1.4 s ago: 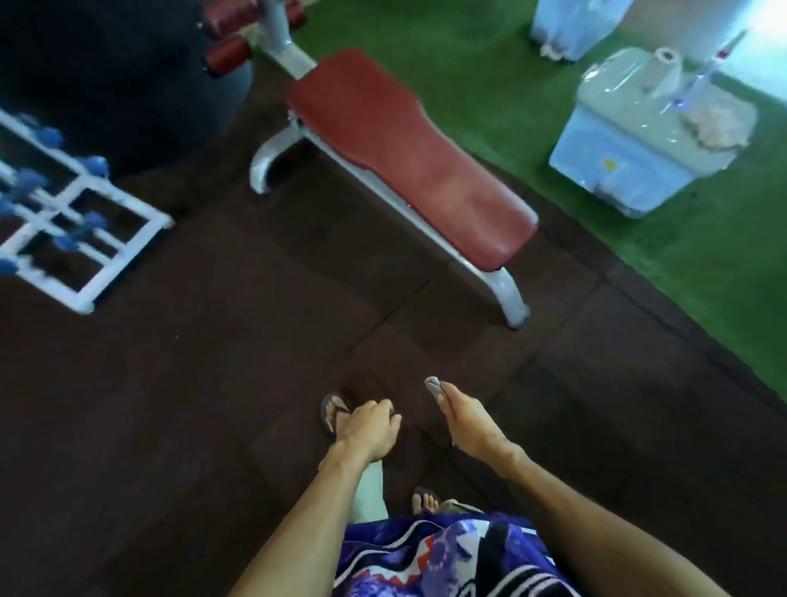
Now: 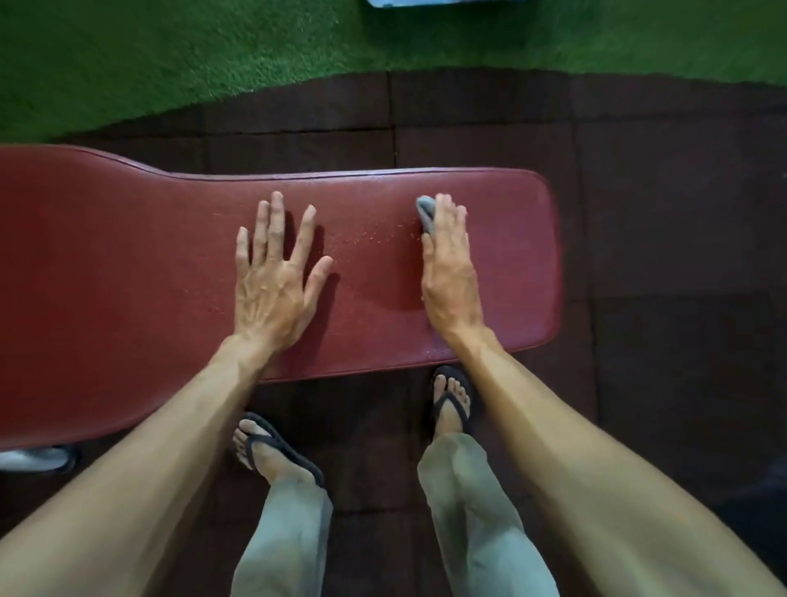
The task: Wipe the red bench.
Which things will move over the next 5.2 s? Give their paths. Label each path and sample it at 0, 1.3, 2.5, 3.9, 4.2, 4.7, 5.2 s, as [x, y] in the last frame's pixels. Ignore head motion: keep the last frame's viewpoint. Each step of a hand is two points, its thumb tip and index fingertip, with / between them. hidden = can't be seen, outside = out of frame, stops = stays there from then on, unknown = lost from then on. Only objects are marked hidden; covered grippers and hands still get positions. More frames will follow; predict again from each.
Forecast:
folded gray rag: [428, 222] [393, 269] [410, 292] [387, 224] [362, 294] [245, 232] [196, 258]
left hand: [323, 260]/[303, 211] [316, 263]/[293, 213] [313, 263]/[292, 214] [314, 262]/[293, 214] [317, 267]/[301, 223] [282, 228]/[252, 183] [239, 256]/[203, 213]
right hand: [426, 238]/[439, 204] [364, 313]/[369, 267] [399, 336]/[385, 286] [364, 241]/[375, 200] [395, 271]/[407, 227] [421, 261]/[435, 220] [379, 271]/[397, 228]

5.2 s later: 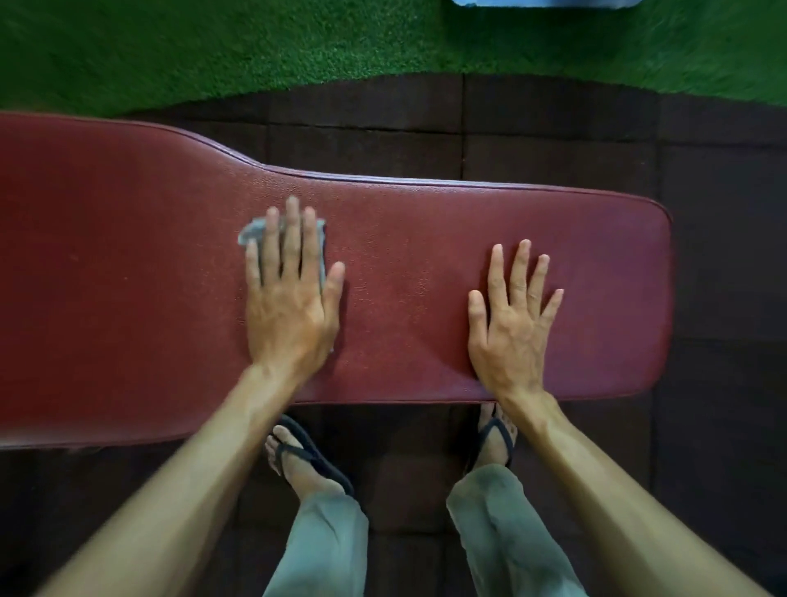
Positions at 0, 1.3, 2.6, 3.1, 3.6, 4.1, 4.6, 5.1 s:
folded gray rag: [288, 261] [210, 265] outside outside [151, 198] [280, 258] [392, 294] [425, 310]
left hand: [336, 264]/[301, 213] [252, 289]/[253, 236] outside outside [199, 227]/[196, 172] [323, 282]/[315, 227] [445, 316]/[427, 261] [486, 335]/[452, 283]
right hand: [475, 294]/[500, 249] [294, 298]/[317, 254] [172, 287]/[193, 236] [171, 290]/[192, 240] [273, 293]/[300, 245] [359, 314]/[386, 265] [472, 308]/[493, 261] [536, 311]/[563, 268]

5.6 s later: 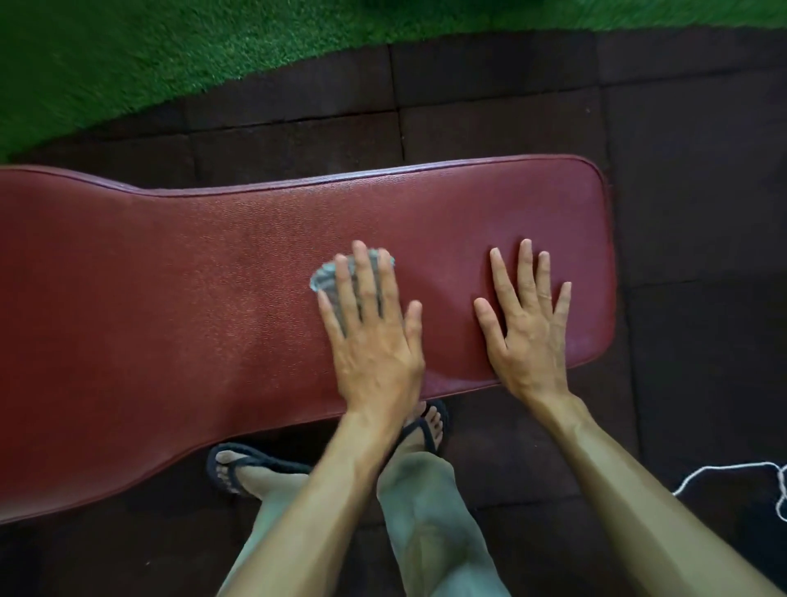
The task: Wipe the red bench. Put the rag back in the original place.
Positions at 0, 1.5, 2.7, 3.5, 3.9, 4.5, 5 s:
folded gray rag: [355, 289] [547, 225] [443, 316] outside outside outside outside
left hand: [410, 301]/[373, 255] [327, 296]/[299, 244] [347, 335]/[319, 286] outside outside outside outside
right hand: [484, 301]/[501, 251] [524, 228]/[562, 189] [446, 339]/[457, 290] outside outside outside outside

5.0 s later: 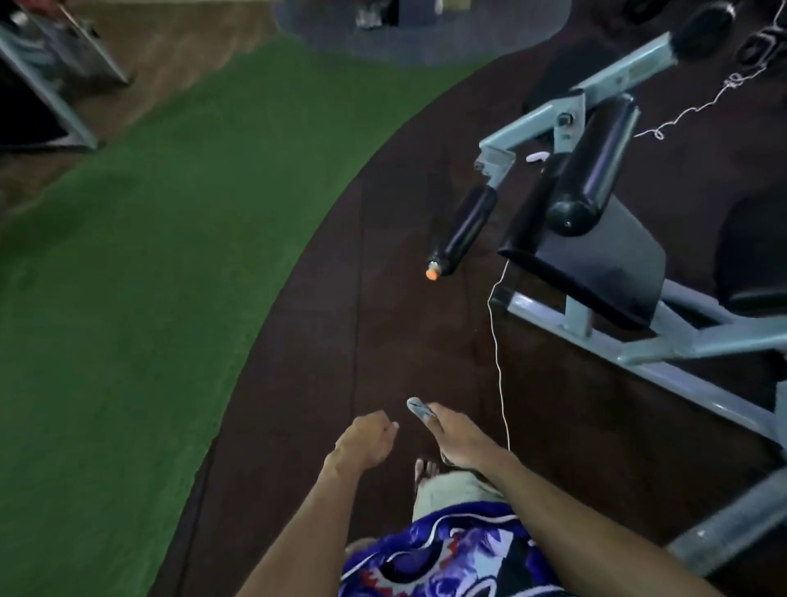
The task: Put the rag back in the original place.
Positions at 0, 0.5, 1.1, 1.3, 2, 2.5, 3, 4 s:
folded gray rag: [422, 411] [383, 211] [387, 70] [395, 32] outside outside outside outside
left hand: [393, 425]/[385, 436] [359, 220]/[354, 234] [375, 80]/[370, 92] [382, 45]/[378, 57] outside outside outside outside
right hand: [425, 415]/[423, 419] [383, 207]/[384, 222] [389, 64]/[388, 75] [396, 27]/[395, 36] outside outside outside outside

